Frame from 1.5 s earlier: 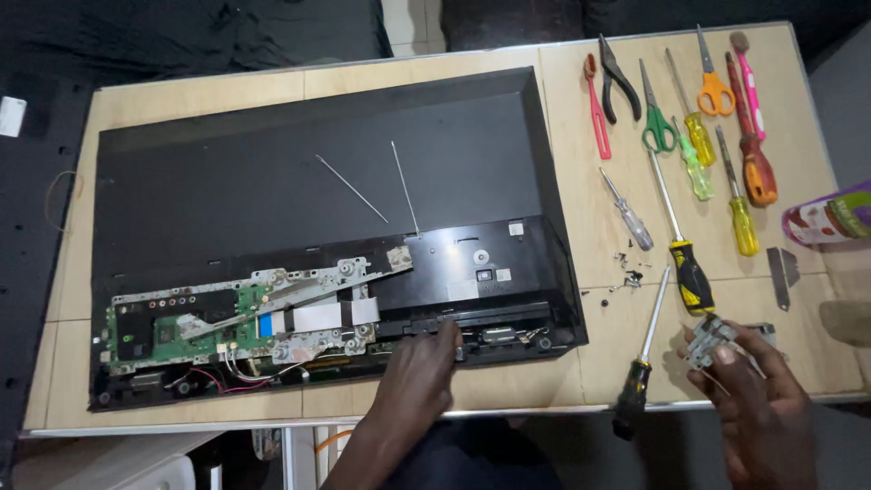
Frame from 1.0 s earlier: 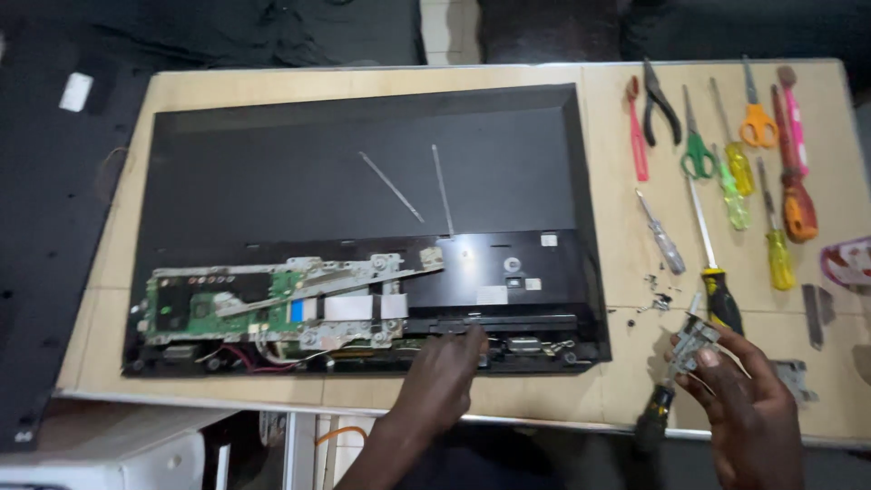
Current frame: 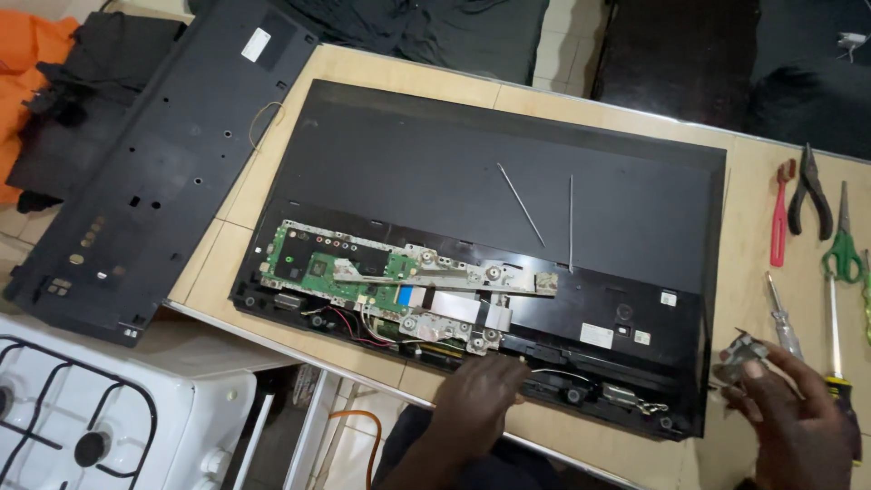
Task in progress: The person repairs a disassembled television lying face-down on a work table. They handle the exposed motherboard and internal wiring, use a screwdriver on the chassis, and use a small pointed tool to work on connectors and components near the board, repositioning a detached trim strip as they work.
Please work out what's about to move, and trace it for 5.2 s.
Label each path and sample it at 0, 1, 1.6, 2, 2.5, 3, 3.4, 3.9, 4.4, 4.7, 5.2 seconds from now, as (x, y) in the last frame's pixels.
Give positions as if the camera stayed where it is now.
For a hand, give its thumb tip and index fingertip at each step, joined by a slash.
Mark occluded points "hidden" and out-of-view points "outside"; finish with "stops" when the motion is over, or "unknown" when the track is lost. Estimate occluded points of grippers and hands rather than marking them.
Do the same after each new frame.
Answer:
small metal bracket: (739, 359) (729, 321) (722, 319) stops
long metal strip with foil tape: (446, 283) (446, 283) (446, 283) (446, 283) (446, 283) (438, 281) (411, 333) (407, 350) (404, 347) (407, 351) (399, 346)
red and black wire with connector: (361, 338) (361, 338) (354, 334) (357, 328) (355, 329) (363, 340) (319, 317) stops
left hand: (514, 399)/(527, 377) (283, 329)/(294, 320) (342, 342)/(352, 324) (356, 333)/(366, 327) (367, 330)/(372, 333) (375, 331)/(373, 328) (348, 341)/(339, 328) (333, 341)/(336, 325) (330, 338)/(340, 330) (331, 342)/(338, 333) (299, 324)/(322, 316)
right hand: (750, 363)/(763, 350) (696, 341)/(707, 325) (389, 356)/(395, 341) (382, 351)/(385, 341) (455, 326)/(459, 308) (482, 293)/(477, 289) (511, 374)/(486, 354) (487, 374)/(482, 372) (481, 373)/(472, 370) (488, 394)/(472, 373) (483, 389)/(469, 373)

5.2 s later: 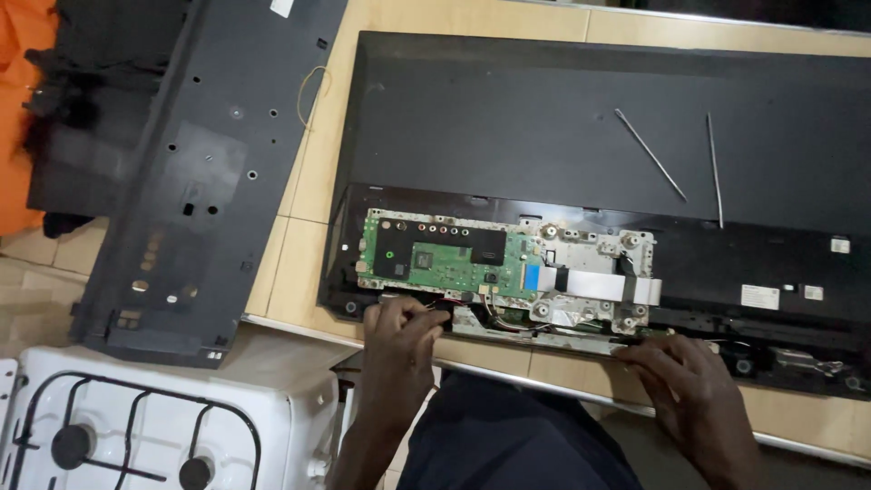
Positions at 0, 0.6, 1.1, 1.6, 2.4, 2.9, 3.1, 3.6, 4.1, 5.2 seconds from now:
long metal strip with foil tape: (538, 338) (541, 337) (551, 341) (563, 352) (735, 308) (723, 336) (677, 328) (669, 347) (650, 353) (608, 370)
left hand: (431, 331)/(449, 317) (454, 339)/(450, 324) (455, 340)/(455, 336) (456, 335)/(446, 341) (670, 351)/(659, 321) (647, 357)/(628, 353) (636, 348)/(619, 342) (650, 337)/(623, 338) (630, 324)/(630, 323) (439, 335)/(442, 330)
right hand: (639, 372)/(619, 356) (642, 374)/(616, 352) (667, 377)/(646, 362) (683, 383)/(676, 380) (616, 393)/(606, 330) (585, 395)/(568, 350) (581, 399)/(563, 338) (554, 390)/(571, 386) (747, 414)/(738, 410) (746, 380)/(737, 361)

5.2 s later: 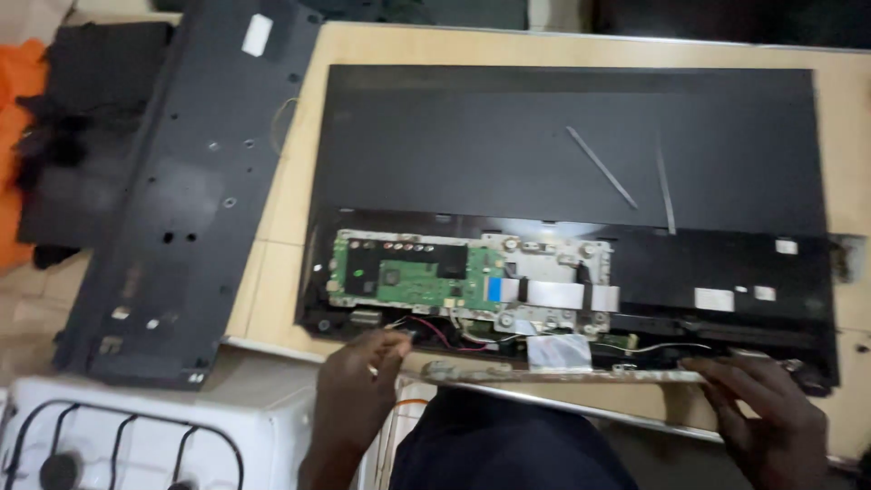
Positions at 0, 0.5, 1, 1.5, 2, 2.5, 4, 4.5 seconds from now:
long metal strip with foil tape: (572, 374) (555, 362) (642, 309) (622, 343) (626, 360) (685, 309) (630, 242) (622, 246)
red and black wire with connector: (449, 344) (449, 344) (462, 342) (471, 340) (474, 340) (476, 341) (435, 328) (431, 327)
left hand: (404, 346)/(409, 342) (411, 339)/(422, 333) (448, 334)/(457, 320) (456, 332)/(463, 336) (443, 333)/(457, 332) (483, 339)/(482, 332) (497, 358)/(498, 350) (486, 356)/(498, 344)
right hand: (703, 379)/(692, 361) (694, 376)/(682, 356) (748, 374)/(742, 366) (737, 382)/(728, 373) (780, 387)/(767, 368) (806, 383)/(798, 374) (714, 334)/(716, 316) (699, 346)/(712, 319)

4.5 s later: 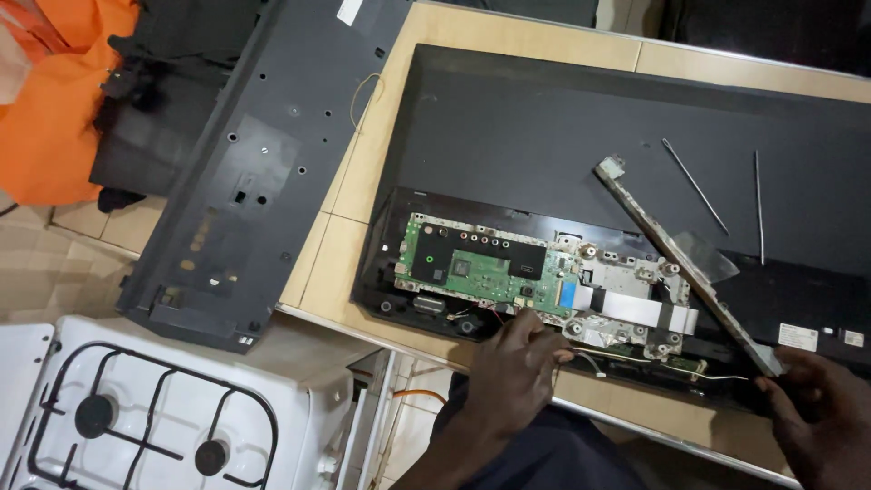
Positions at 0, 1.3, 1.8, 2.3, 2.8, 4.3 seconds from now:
red and black wire with connector: (499, 321) (537, 348) (527, 324) (521, 330) (525, 337) (530, 346)
left hand: (549, 358)/(565, 348) (500, 338)/(513, 316) (471, 319)/(480, 305) (526, 369)/(535, 380) (545, 337)/(560, 347) (561, 357)/(558, 355)
right hand: (762, 379)/(780, 354) (570, 385)/(573, 378) (595, 350)/(596, 349) (601, 350)/(593, 340) (610, 346)/(592, 331) (595, 366)/(579, 346)

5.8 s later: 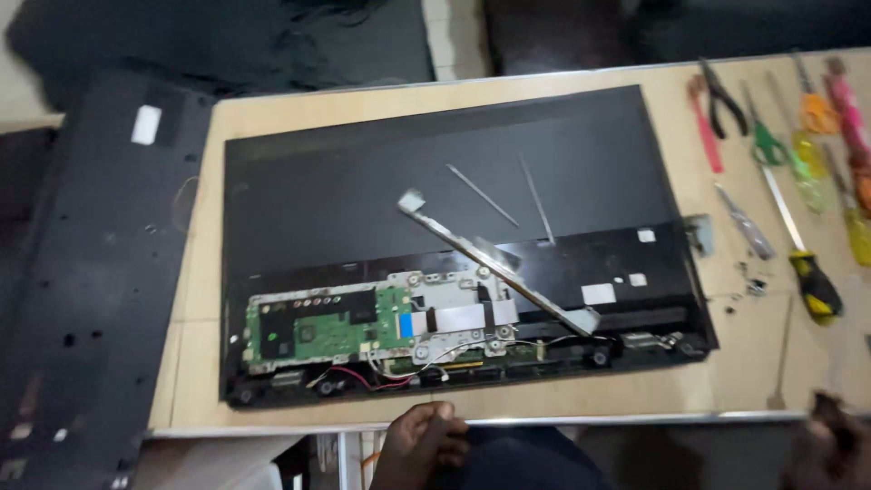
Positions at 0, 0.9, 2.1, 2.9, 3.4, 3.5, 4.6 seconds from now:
black-handled screwdriver: (830, 406) (529, 380) (449, 399) (460, 403) (432, 390) (421, 388) (434, 381)
left hand: (449, 405)/(459, 414) (453, 386)/(462, 391) (441, 414)/(448, 405) (469, 421)/(495, 402) (452, 407)/(452, 382) (451, 405)/(446, 375) (417, 385)/(463, 357)
right hand: (792, 420)/(797, 413) (537, 402)/(551, 359) (475, 409)/(484, 439) (460, 429)/(457, 408) (462, 428)/(426, 414) (448, 419)/(413, 416) (487, 406)/(437, 365)

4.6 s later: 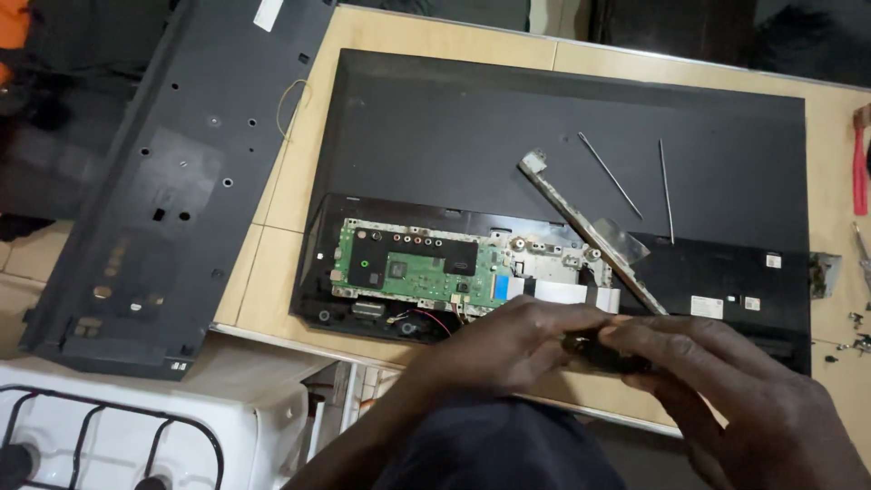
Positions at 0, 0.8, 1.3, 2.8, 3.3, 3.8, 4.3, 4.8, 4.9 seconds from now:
black-handled screwdriver: (588, 347) (613, 378) (629, 378) (597, 377) (614, 367) (598, 363) (607, 365) stops
left hand: (557, 346)/(627, 331) (592, 374)/(628, 365) (582, 363)/(632, 368) (568, 347)/(616, 339) (570, 375)/(625, 358) (573, 382)/(646, 358) (590, 384)/(639, 358) (592, 388)/(633, 360) (587, 380)/(657, 350)
right hand: (649, 386)/(608, 332) (645, 417)/(617, 386) (640, 444)/(642, 378) (646, 469)/(580, 416) (630, 417)/(622, 348) (649, 420)/(605, 355) (632, 403)/(613, 345) (639, 432)/(599, 352) (621, 411)/(613, 348)

